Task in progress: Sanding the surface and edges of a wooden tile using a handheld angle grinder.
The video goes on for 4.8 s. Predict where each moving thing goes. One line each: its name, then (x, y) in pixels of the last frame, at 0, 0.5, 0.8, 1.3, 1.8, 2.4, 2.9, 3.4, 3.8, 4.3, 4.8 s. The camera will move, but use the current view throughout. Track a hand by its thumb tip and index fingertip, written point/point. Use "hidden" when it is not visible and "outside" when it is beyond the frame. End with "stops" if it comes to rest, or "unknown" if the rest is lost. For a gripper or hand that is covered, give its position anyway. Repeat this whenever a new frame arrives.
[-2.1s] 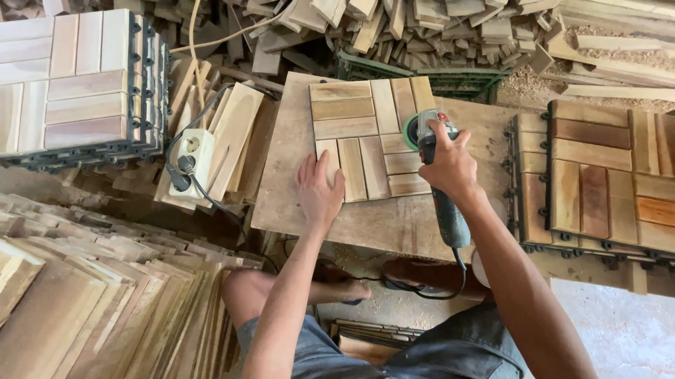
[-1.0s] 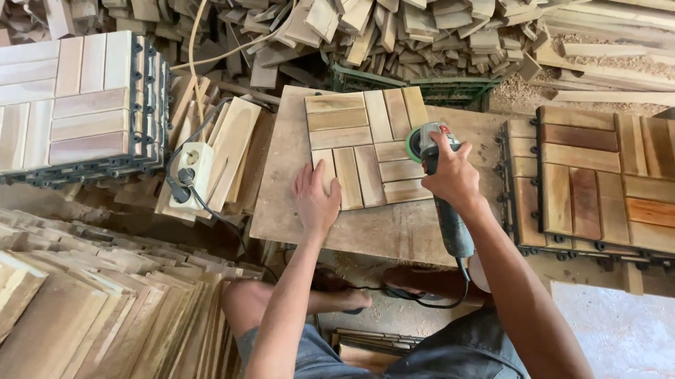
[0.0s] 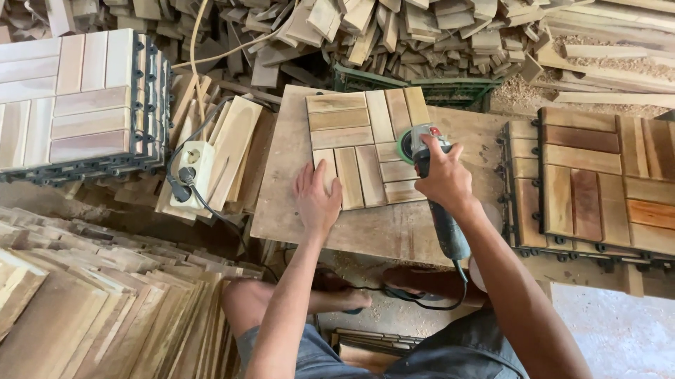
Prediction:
angle grinder with green sanding pad: (438, 188) (441, 190) (437, 188) (437, 188) (435, 189) (407, 195) (440, 193) (432, 201) (420, 205) (447, 199) (458, 203)
right hand: (422, 184)/(424, 139) (424, 183)/(427, 141) (420, 180)/(423, 140) (421, 183)/(422, 139) (420, 185)/(421, 139) (389, 183)/(388, 145) (424, 184)/(427, 142) (413, 190)/(417, 148) (402, 195)/(401, 152) (429, 190)/(433, 147) (442, 194)/(449, 149)

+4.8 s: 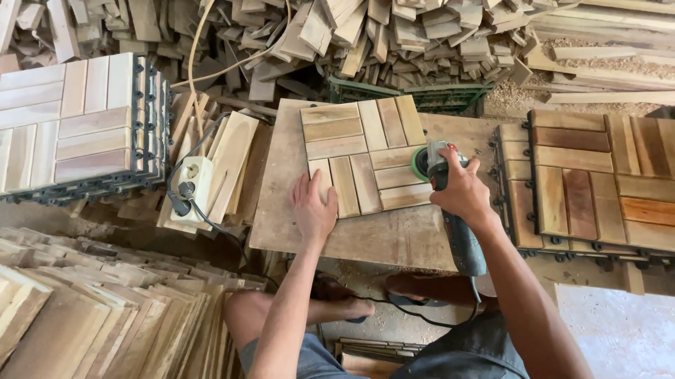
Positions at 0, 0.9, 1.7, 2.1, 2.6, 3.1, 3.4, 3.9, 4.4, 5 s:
angle grinder with green sanding pad: (452, 206) (417, 238) (465, 232) (448, 246) (421, 251) (464, 243) (459, 237) (415, 236) (461, 229) (409, 228)
right hand: (436, 199)/(441, 154) (395, 232)/(392, 188) (449, 220)/(455, 176) (433, 237)/(437, 191) (403, 245)/(400, 200) (447, 228)/(454, 186) (441, 226)/(448, 181) (388, 233)/(389, 187) (438, 215)/(448, 175) (392, 218)/(389, 179)

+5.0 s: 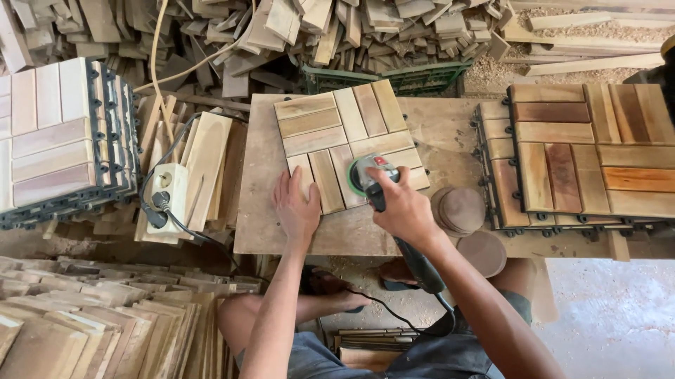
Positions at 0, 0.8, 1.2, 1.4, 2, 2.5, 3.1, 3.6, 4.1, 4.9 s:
angle grinder with green sanding pad: (395, 221) (437, 206) (403, 211) (417, 205) (398, 194) (418, 185) (386, 184) (418, 172) (401, 177) (415, 170)
right hand: (377, 212)/(371, 172) (419, 196)/(422, 153) (386, 197)/(381, 159) (398, 192)/(397, 155) (379, 184)/(377, 147) (399, 175)/(400, 137) (365, 171)/(364, 134) (402, 162)/(404, 122) (384, 164)/(384, 128) (398, 159)/(398, 121)

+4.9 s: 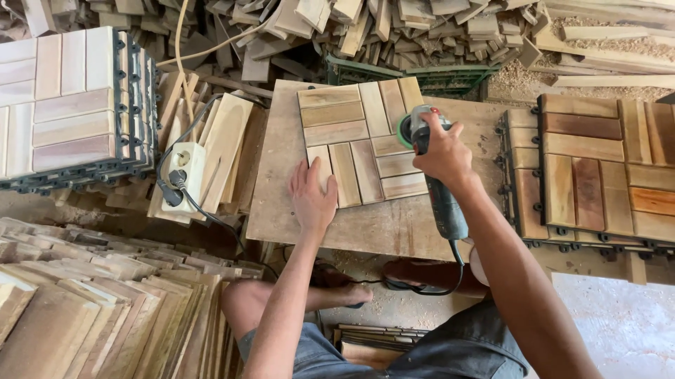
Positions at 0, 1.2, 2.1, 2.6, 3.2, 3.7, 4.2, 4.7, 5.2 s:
angle grinder with green sanding pad: (436, 172) (449, 179) (455, 201) (439, 207) (428, 210) (437, 208) (443, 207) stops
right hand: (419, 159)/(424, 119) (433, 169)/(443, 124) (437, 188)/(446, 145) (420, 195)/(424, 153) (409, 201)/(411, 155) (418, 200)/(422, 154) (426, 196)/(430, 153) stops

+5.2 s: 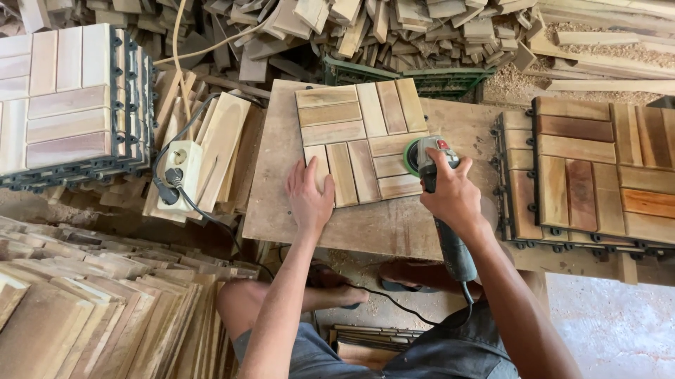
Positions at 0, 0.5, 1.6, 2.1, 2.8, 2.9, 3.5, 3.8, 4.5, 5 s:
angle grinder with green sanding pad: (442, 206) (442, 205) (445, 201) (424, 211) (418, 207) (431, 205) (443, 191) (402, 197) (446, 179) (398, 182)
right hand: (427, 196)/(430, 153) (428, 195)/(430, 151) (429, 191)/(433, 146) (404, 196)/(405, 157) (400, 192)/(399, 155) (412, 190)/(413, 155) (427, 175)/(435, 136) (383, 189)/(379, 147) (433, 164)/(441, 124) (379, 166)/(378, 130)

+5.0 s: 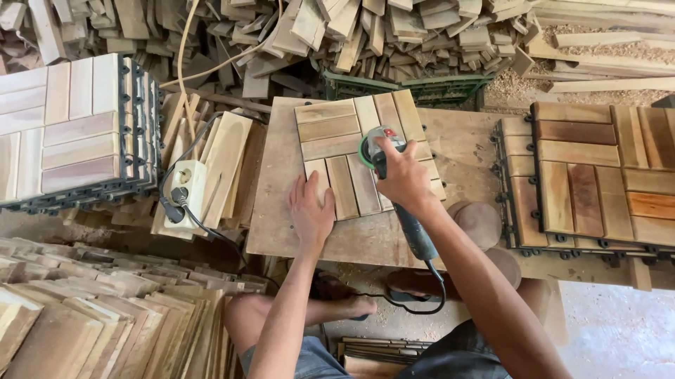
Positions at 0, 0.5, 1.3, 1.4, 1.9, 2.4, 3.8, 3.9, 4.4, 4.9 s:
angle grinder with green sanding pad: (399, 192) (434, 184) (456, 203) (460, 214) (448, 256) (428, 254) (459, 235) (447, 238) (441, 240) (454, 241)
right hand: (379, 176)/(377, 142) (415, 167)/(419, 133) (440, 193)/(446, 149) (443, 200)/(451, 156) (429, 243)/(431, 201) (411, 249)/(408, 206) (441, 217)/(449, 179) (429, 223)/(434, 184) (423, 228)/(425, 189) (435, 228)/(441, 185)

